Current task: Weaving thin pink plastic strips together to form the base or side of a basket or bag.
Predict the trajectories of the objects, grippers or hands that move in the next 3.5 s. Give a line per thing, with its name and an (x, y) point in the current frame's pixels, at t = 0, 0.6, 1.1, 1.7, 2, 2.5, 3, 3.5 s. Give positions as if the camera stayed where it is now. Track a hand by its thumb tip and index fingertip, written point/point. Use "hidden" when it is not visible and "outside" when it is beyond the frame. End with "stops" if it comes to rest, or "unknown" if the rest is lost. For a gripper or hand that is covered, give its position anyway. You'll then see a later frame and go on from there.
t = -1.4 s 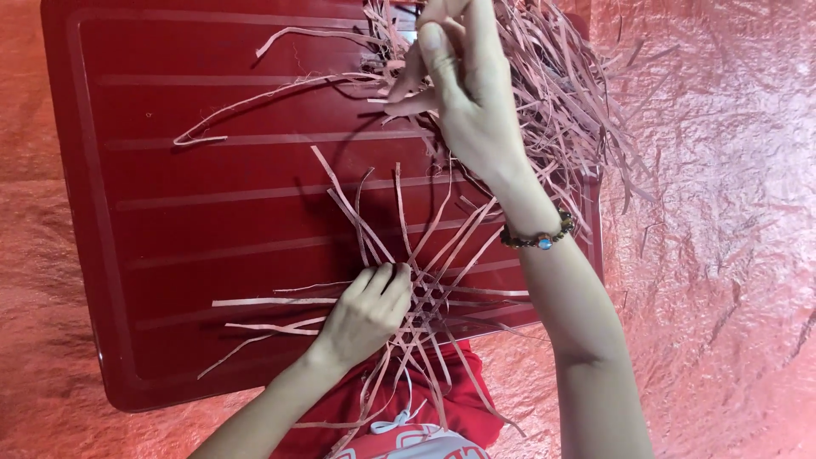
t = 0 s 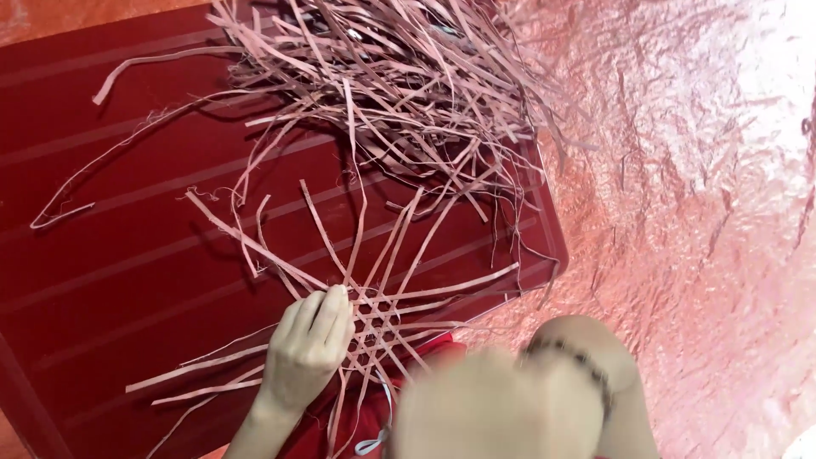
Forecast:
pile of loose pink strips: (389, 83) (389, 83) (389, 83) (384, 83) (375, 84) (379, 83) (388, 67) (397, 103)
left hand: (346, 304)/(346, 295) (336, 311)/(331, 302) (329, 313)/(328, 303) (329, 312)/(326, 303) (325, 313)/(323, 303) (330, 316)/(329, 308) (330, 314)/(329, 302) (327, 325)/(323, 313)
right hand: (343, 389)/(356, 390) (545, 202)/(545, 207) (507, 170)/(514, 157) (491, 166)/(497, 168) (490, 94)/(465, 77) (520, 111)/(515, 122) (426, 4)/(454, 14) outside/(519, 9)

